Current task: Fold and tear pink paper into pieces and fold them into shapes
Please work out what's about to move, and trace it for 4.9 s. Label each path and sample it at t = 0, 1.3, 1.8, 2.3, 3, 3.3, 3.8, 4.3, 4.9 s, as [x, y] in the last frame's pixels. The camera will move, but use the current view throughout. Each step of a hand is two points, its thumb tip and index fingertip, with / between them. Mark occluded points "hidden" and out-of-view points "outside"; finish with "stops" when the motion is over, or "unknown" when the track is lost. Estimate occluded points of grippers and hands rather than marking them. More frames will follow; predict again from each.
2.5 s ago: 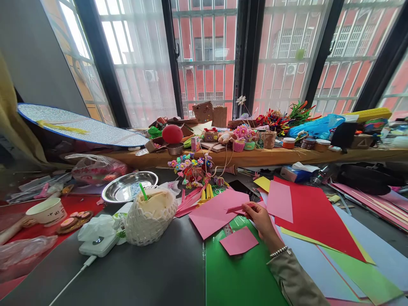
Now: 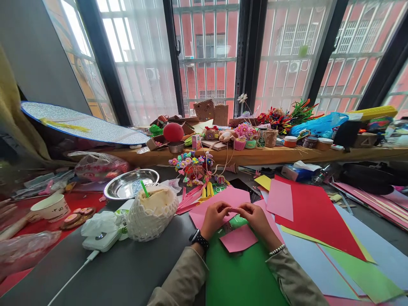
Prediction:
left hand: [232, 207]/[233, 210] [232, 209]/[233, 212] [231, 207]/[231, 212] [227, 201]/[226, 202] [231, 207]/[227, 203] [229, 204]/[224, 198] [237, 217]/[235, 213] [236, 213]/[232, 208] [230, 206]/[225, 201]
right hand: [236, 208]/[237, 213] [234, 210]/[235, 215] [234, 210]/[233, 213] [238, 207]/[238, 210] [237, 207]/[237, 209] [236, 209]/[237, 209] [241, 205]/[245, 197] stops

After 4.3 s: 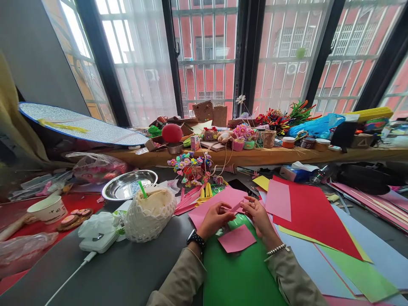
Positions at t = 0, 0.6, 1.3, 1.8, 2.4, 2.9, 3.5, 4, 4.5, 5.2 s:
small folded pink paper strip: [237, 207] [234, 207] [232, 207] [236, 206] [192, 189] [193, 195] stops
small pink paper rectangle: [237, 239] [237, 239] [237, 239] [237, 239] [237, 239] [237, 239] [240, 240] [220, 209] [213, 210] [223, 210]
left hand: [234, 213]/[231, 209] [228, 206]/[223, 202] [235, 213]/[233, 204] [234, 210]/[235, 208] [203, 195]/[198, 183] [245, 246]/[240, 221] [248, 254]/[242, 227] [217, 196]/[224, 198] [216, 195]/[216, 203] [223, 200]/[224, 201]
right hand: [242, 203]/[245, 198] [242, 205]/[245, 198] [241, 203]/[244, 198] [236, 207]/[235, 208] [237, 205]/[236, 205] [243, 203]/[240, 202] [242, 203]/[240, 202] [234, 209]/[231, 207] [225, 223]/[224, 226] [229, 213]/[229, 217]

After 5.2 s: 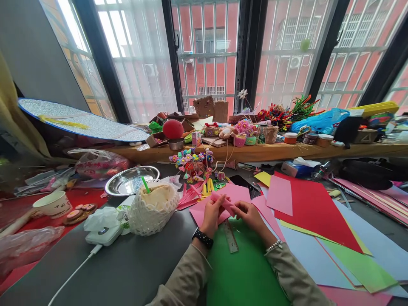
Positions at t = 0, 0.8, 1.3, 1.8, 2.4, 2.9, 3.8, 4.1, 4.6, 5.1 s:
small pink paper rectangle: [226, 205] [241, 218] [241, 218] [242, 218] [238, 209] [236, 207] [232, 203] [231, 203] [239, 212] [242, 215]
left hand: [225, 195]/[226, 196] [243, 212]/[241, 212] [244, 209]/[244, 212] [243, 210]/[242, 212] [239, 206]/[237, 208] [236, 204]/[235, 205] [232, 200]/[231, 203] [228, 198]/[228, 200] [239, 205]/[238, 207] [237, 204]/[235, 205]
right hand: [232, 207]/[231, 212] [236, 202]/[233, 203] [240, 200]/[236, 201] [240, 201]/[238, 202] [237, 203]/[236, 203] [237, 204]/[237, 208] [235, 207]/[236, 211] [235, 208]/[237, 212] [241, 200]/[238, 203] [240, 201]/[238, 203]

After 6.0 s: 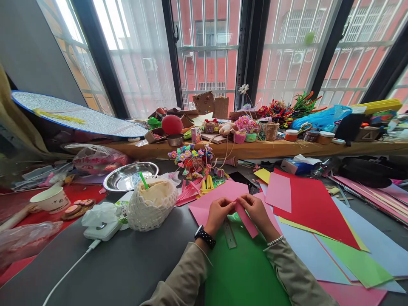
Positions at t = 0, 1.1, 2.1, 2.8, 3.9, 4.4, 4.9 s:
small pink paper rectangle: [245, 218] [233, 205] [221, 197] [227, 194] [237, 197] stops
left hand: [238, 203]/[235, 206] [227, 194]/[227, 194] [224, 192]/[224, 193] [230, 197]/[230, 201] [235, 199]/[233, 203] stops
right hand: [238, 198]/[237, 202] [234, 202]/[232, 204] [238, 198]/[235, 201] [234, 203]/[234, 208] [237, 199]/[239, 207] [245, 193]/[245, 199] [245, 194]/[243, 202]

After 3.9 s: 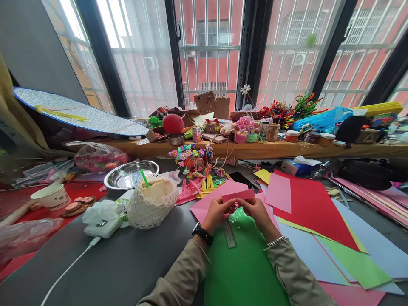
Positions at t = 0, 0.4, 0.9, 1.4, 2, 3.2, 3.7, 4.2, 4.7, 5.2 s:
small pink paper rectangle: [238, 196] [236, 195] [237, 197] [237, 202] [234, 202] [234, 211] stops
left hand: [236, 199]/[234, 202] [235, 198]/[234, 204] [234, 198]/[233, 203] [235, 197]/[241, 203] [237, 200]/[234, 196] [233, 199]/[233, 198] [232, 198]/[233, 202] [229, 196]/[228, 205] [228, 195]/[224, 205] [233, 198]/[233, 203]
right hand: [237, 199]/[239, 207] [245, 193]/[246, 198] [245, 193]/[243, 201] [239, 198]/[242, 205] [239, 196]/[238, 201] [236, 200]/[235, 198] [238, 198]/[236, 194] [236, 201]/[230, 195] [236, 204]/[228, 195] [240, 198]/[234, 194]

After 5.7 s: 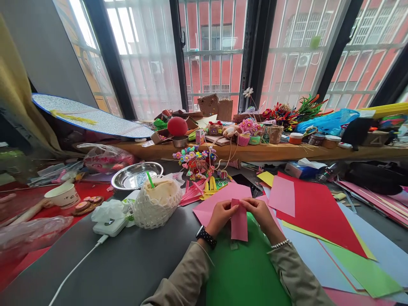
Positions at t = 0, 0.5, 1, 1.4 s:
right hand: [241, 202]/[237, 202] [242, 201]/[237, 203] [241, 201]/[240, 206] [240, 201]/[242, 208]

